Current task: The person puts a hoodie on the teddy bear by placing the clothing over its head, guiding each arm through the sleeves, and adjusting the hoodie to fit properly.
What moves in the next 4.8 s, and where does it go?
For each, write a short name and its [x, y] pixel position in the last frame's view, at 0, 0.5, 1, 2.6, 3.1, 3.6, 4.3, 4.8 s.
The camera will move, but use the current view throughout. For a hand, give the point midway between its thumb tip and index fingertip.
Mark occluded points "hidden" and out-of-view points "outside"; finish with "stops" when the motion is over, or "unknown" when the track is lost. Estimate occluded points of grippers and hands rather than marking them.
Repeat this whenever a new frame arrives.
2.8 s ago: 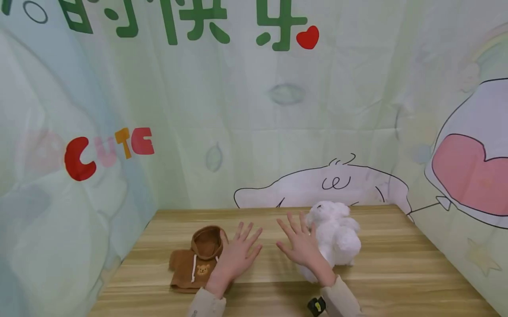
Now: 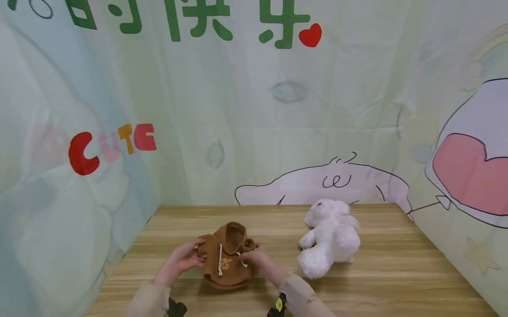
brown toy hoodie: [227, 259] [254, 232] [310, 212] [299, 225] [284, 228] [284, 217] [276, 217] [274, 214]
white teddy bear: [330, 238] [330, 238] [330, 238] [300, 260] [284, 266] [283, 261] [272, 261] [278, 265]
left hand: [201, 239] [224, 223] [271, 210] [274, 235] [261, 240] [261, 220] [249, 213] [249, 218]
right hand: [235, 248] [267, 222] [321, 194] [309, 233] unknown

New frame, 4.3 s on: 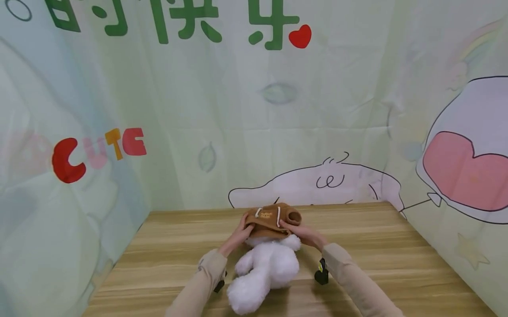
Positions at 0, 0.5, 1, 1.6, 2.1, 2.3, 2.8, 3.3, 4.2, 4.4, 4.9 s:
brown toy hoodie: [271, 219] [269, 216] [274, 202] [273, 205] [275, 202] [275, 200] [275, 200] [287, 206] [294, 230] [278, 205] [278, 212]
white teddy bear: [267, 265] [273, 268] [275, 268] [279, 268] [279, 268] [279, 265] [280, 264] [281, 268] [279, 268] [281, 269] [283, 274]
left hand: [243, 216] [243, 221] [250, 206] [246, 205] [253, 210] [251, 211] [249, 219] [242, 214] [249, 220] [253, 217] [249, 226]
right hand: [269, 222] [270, 219] [273, 204] [275, 208] [274, 207] [276, 208] [286, 213] [290, 206] [277, 212] [277, 216] [284, 224]

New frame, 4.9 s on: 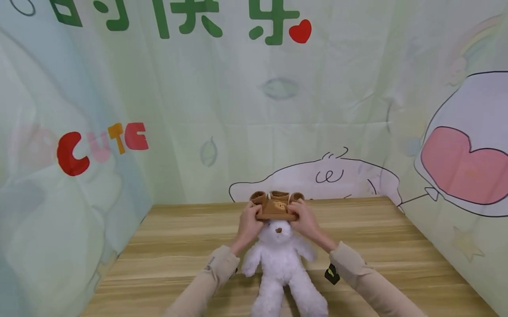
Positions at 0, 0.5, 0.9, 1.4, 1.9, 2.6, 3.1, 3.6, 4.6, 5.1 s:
brown toy hoodie: [277, 206] [277, 207] [274, 212] [279, 211] [282, 216] [287, 216] [284, 221] [286, 233] [287, 235] [292, 232]
white teddy bear: [280, 263] [280, 263] [282, 266] [282, 266] [285, 267] [285, 269] [285, 267] [292, 273] [290, 270] [288, 270]
left hand: [249, 219] [254, 221] [249, 224] [253, 221] [251, 232] [266, 220] [266, 227] [268, 240] [269, 237] [278, 236]
right hand: [283, 218] [276, 224] [280, 229] [279, 233] [277, 234] [276, 235] [277, 227] [281, 237] [287, 238] unknown

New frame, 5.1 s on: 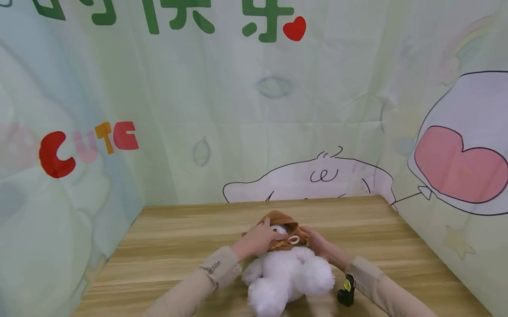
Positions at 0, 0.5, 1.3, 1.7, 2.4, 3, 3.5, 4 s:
brown toy hoodie: [287, 232] [271, 220] [269, 221] [279, 220] [282, 228] [283, 230] stops
white teddy bear: [283, 272] [286, 270] [285, 260] [282, 262] [279, 270] stops
left hand: [273, 237] [271, 234] [260, 229] unknown

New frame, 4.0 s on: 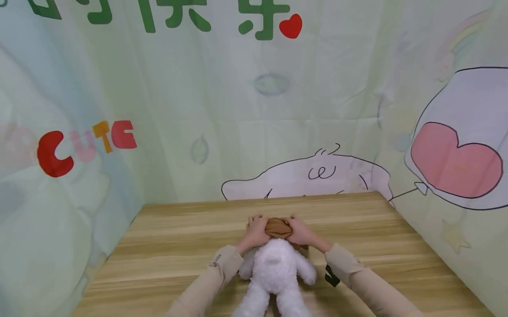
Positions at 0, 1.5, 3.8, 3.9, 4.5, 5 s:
brown toy hoodie: [278, 229] [279, 240] [280, 223] [280, 222] [280, 224] [279, 228]
white teddy bear: [275, 269] [278, 268] [282, 257] [282, 257] [281, 260] [278, 263]
left hand: [261, 224] [255, 235] [256, 244] [255, 243] [263, 236] [266, 245]
right hand: [270, 225] [277, 236] [288, 250] [288, 249] [288, 237] [282, 236]

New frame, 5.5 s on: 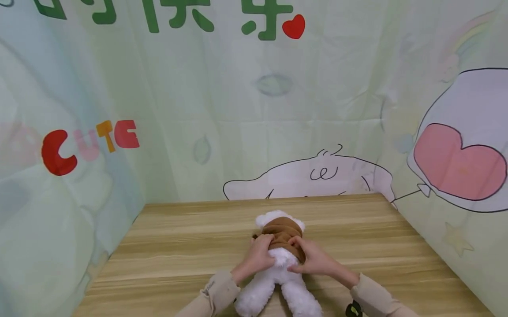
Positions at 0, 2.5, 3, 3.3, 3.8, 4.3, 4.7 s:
brown toy hoodie: [283, 236] [283, 226] [281, 225] [281, 227] [280, 228] [280, 231] [281, 235]
white teddy bear: [280, 267] [284, 255] [284, 254] [282, 255] [283, 256] [280, 262] [281, 265]
left hand: [263, 248] [252, 246] [261, 250] unknown
right hand: [277, 253] [295, 239] [294, 239] [295, 243] [290, 238] [284, 246] [282, 251]

